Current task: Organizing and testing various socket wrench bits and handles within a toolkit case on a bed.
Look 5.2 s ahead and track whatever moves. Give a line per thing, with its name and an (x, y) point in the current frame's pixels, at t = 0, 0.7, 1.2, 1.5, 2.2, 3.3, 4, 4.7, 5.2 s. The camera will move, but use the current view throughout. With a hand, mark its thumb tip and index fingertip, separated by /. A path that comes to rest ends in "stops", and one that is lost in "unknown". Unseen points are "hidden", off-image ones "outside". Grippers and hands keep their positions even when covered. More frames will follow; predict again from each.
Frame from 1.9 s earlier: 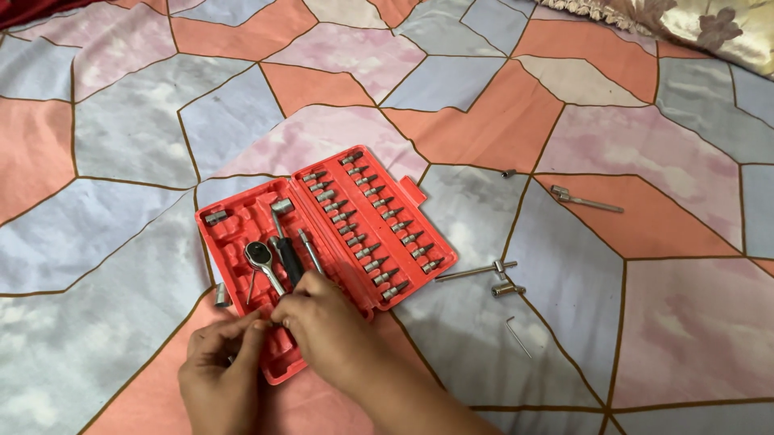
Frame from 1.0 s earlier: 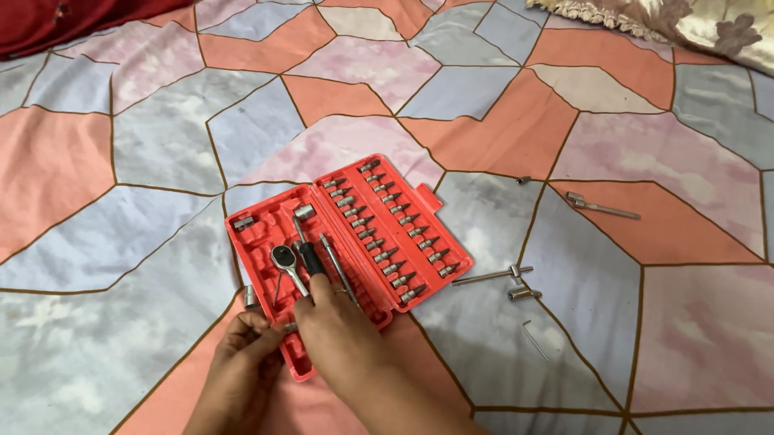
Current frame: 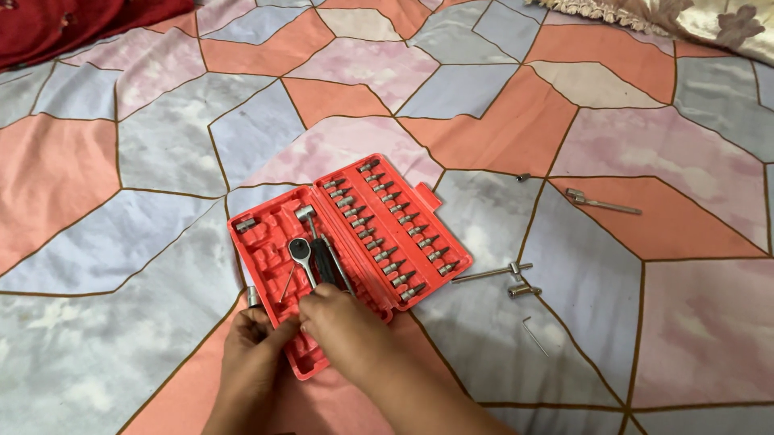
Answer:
red plastic toolkit case: (348, 256) (348, 256) (348, 256) (348, 256) (348, 256) (348, 256) (343, 253) (378, 257) (378, 259)
ratchet wrench with red and black grip: (313, 284) (304, 287) (300, 293) (297, 291) (305, 291) stops
black-handled socket driver: (324, 262) (316, 257) (313, 273) (312, 276) (320, 275) (320, 275) (320, 275) hidden hidden
small chrome socket adapter: hidden hidden hidden hidden (249, 285) (319, 285) (323, 282) (297, 273) (298, 273)
left hand: (289, 319)/(269, 320) (304, 297)/(262, 311) (302, 302)/(282, 306) (301, 293)/(278, 305) (263, 283)/(230, 279) (253, 271)/(208, 265) (253, 273)/(251, 278) (295, 316)/(289, 304) (295, 320)/(289, 310)
right hand: (304, 325)/(310, 320) (327, 298)/(310, 271) (323, 311)/(314, 296) (324, 312)/(316, 311) (353, 281)/(352, 256) (315, 293)/(321, 277) (318, 289)/(323, 276) (299, 281)/(309, 279) (318, 278)/(315, 280)

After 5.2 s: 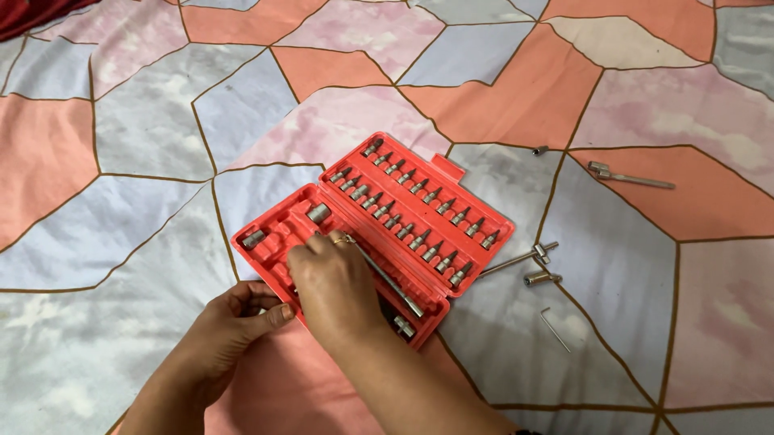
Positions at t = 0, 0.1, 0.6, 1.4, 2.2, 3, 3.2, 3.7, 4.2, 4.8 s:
wide chrome socket: (235, 286) (235, 286) (235, 286) (235, 286) (235, 286) (260, 324) (262, 312) (231, 275) (271, 218) (300, 209)
left hand: (288, 309)/(283, 297) (287, 310)/(281, 296) (287, 308)/(280, 295) (267, 290)/(277, 295) (256, 284)/(280, 294) (259, 304)/(282, 298) (274, 319)/(279, 300) (235, 277)/(233, 266) (273, 220)/(262, 209) (308, 204)/(299, 197)
right hand: (309, 266)/(306, 268) (299, 257)/(301, 261) (290, 271)/(297, 262) (303, 267)/(297, 259) (292, 274)/(288, 273) (304, 280)/(295, 279) (319, 288)/(291, 265) (309, 299)/(297, 285) (326, 277)/(316, 269) (344, 249)/(333, 243)

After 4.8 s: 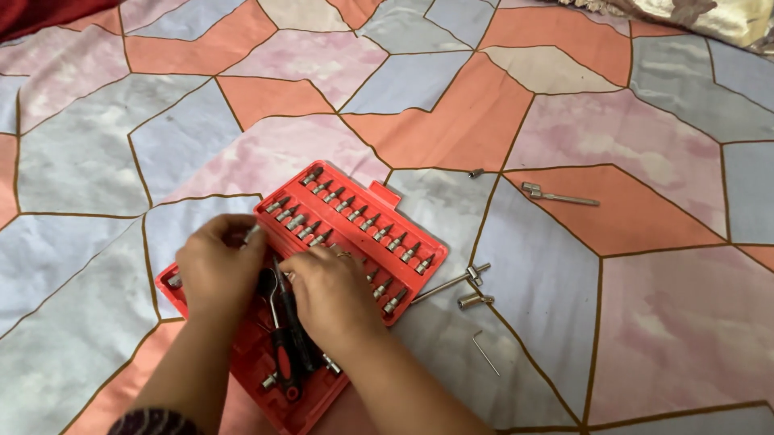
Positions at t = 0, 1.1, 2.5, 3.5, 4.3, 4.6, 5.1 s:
ratchet wrench with red and black grip: (277, 329) (277, 329) (288, 316) (300, 313) (295, 318) (294, 313) (299, 318)
black-handled socket driver: (300, 329) (300, 329) (293, 300) (307, 268) (304, 281) (298, 282) (306, 288)
wide chrome socket: (252, 234) (265, 247) stops
left hand: (260, 229)/(250, 222) (274, 262)/(260, 256) (280, 267)/(256, 262) (291, 282)/(252, 268) (281, 276)/(248, 272) (274, 282)/(250, 268) (289, 297)/(249, 271)
right hand: (298, 273)/(287, 268) (313, 274)/(318, 270) (298, 318)/(297, 294) (311, 275)/(314, 269) (305, 290)/(312, 279) (297, 298)/(302, 279) (300, 306)/(309, 282)

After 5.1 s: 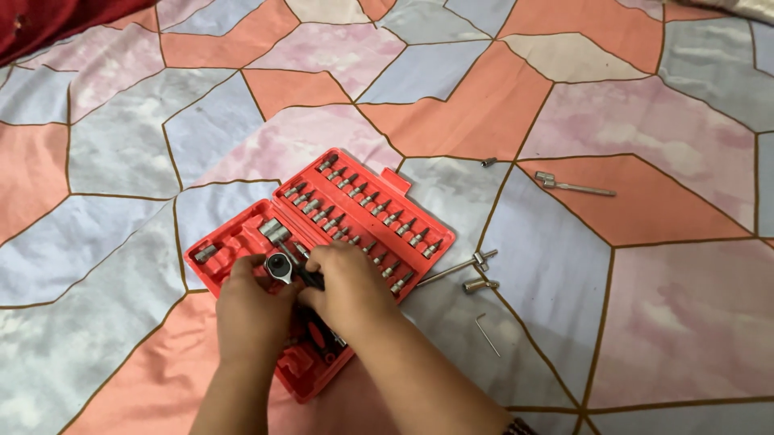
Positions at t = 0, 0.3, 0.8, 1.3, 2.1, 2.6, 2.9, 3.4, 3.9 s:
ratchet wrench with red and black grip: (304, 307) (299, 306) (275, 272) stops
black-handled socket driver: (313, 279) (315, 285) (289, 254) stops
thin L-shaped hex key: (486, 335) (486, 335) (486, 335) (486, 335) hidden hidden hidden (345, 281) hidden
left hand: (297, 287)/(261, 261) (302, 298)/(277, 278) (331, 302)/(308, 280) (314, 255)/(302, 246) (414, 329)/(393, 325) (424, 337)/(405, 325) (427, 336)/(417, 333) (347, 272)/(331, 270) (269, 255)/(258, 265)
right hand: (305, 296)/(314, 274) (321, 268)/(328, 259) (332, 261)/(333, 261) (356, 249)/(352, 244) (415, 259)/(410, 261) (430, 281)/(424, 279) (431, 281)/(424, 278) (399, 266)/(392, 250) (323, 270)/(313, 247)

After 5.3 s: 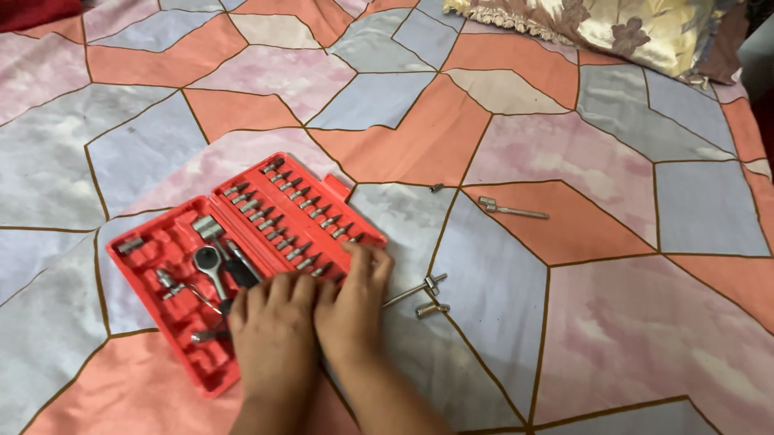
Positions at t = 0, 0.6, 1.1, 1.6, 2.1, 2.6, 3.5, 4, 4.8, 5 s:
red plastic toolkit case: (246, 263) (170, 244) (170, 252) (170, 252) (170, 252) (170, 252) (196, 253) (210, 245) (340, 213) (335, 205)
sliding T-handle bar: (411, 291) (411, 291) (411, 291) (417, 273) (421, 256) (362, 218) hidden hidden (338, 198) (266, 219)
long chrome socket: (429, 311) (429, 311) (429, 311) (423, 269) (418, 232) (413, 197) (329, 206) (334, 202) (349, 179) (311, 215)
left hand: (307, 303)/(307, 280) (162, 311)/(171, 283) (297, 315)/(272, 270) (340, 306)/(325, 269) (407, 296)/(385, 260) (323, 228)/(332, 224) (290, 251)/(268, 267) (285, 248)/(277, 265) (340, 221)/(328, 220) (260, 251)/(249, 238)
right hand: (336, 281)/(348, 242) (256, 306)/(266, 267) (307, 298)/(300, 267) (354, 305)/(348, 293) (404, 258)/(388, 241) (395, 221)/(388, 206) (329, 223)/(324, 219) (332, 215)/(328, 210) (341, 194)/(342, 190) (311, 232)/(305, 224)

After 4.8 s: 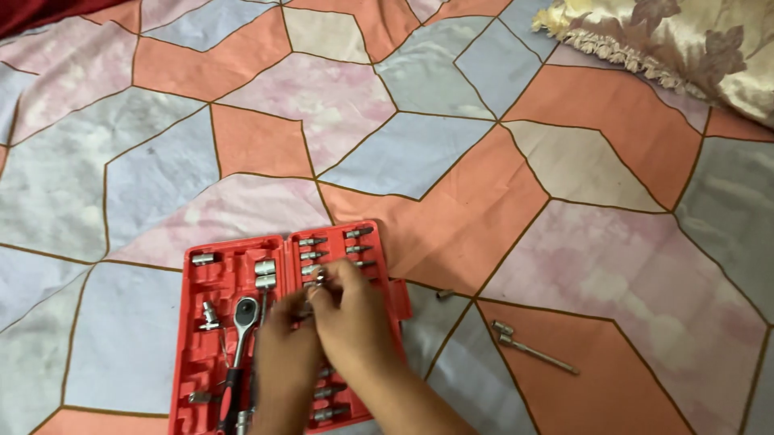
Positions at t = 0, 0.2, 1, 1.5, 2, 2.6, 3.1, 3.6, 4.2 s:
ratchet wrench with red and black grip: (236, 362) (236, 362) (236, 362) (236, 362) (236, 362) (236, 362) (236, 362) (225, 360) (218, 360)
sliding T-handle bar: (294, 314) (200, 330) (150, 394) (152, 388) (155, 382) (126, 378) (242, 308) (256, 342) (275, 315)
long chrome socket: (319, 280) (262, 322) (184, 369) (197, 374) (199, 371) (201, 367) hidden hidden hidden
left hand: (317, 305)/(308, 293) (212, 335)/(207, 311) (168, 376)/(170, 373) (183, 362)/(175, 366) (203, 366)/(185, 367) (160, 359)/(163, 359) (230, 283)/(241, 278) (240, 362)/(216, 369) (231, 369)/(216, 367)
right hand: (313, 288)/(319, 277) (266, 333)/(264, 318) (205, 382)/(178, 362) (207, 370)/(209, 368) (233, 334)/(230, 315) (214, 335)/(228, 325) (244, 325)/(246, 309) (256, 364)/(263, 350) (274, 328)/(283, 331)

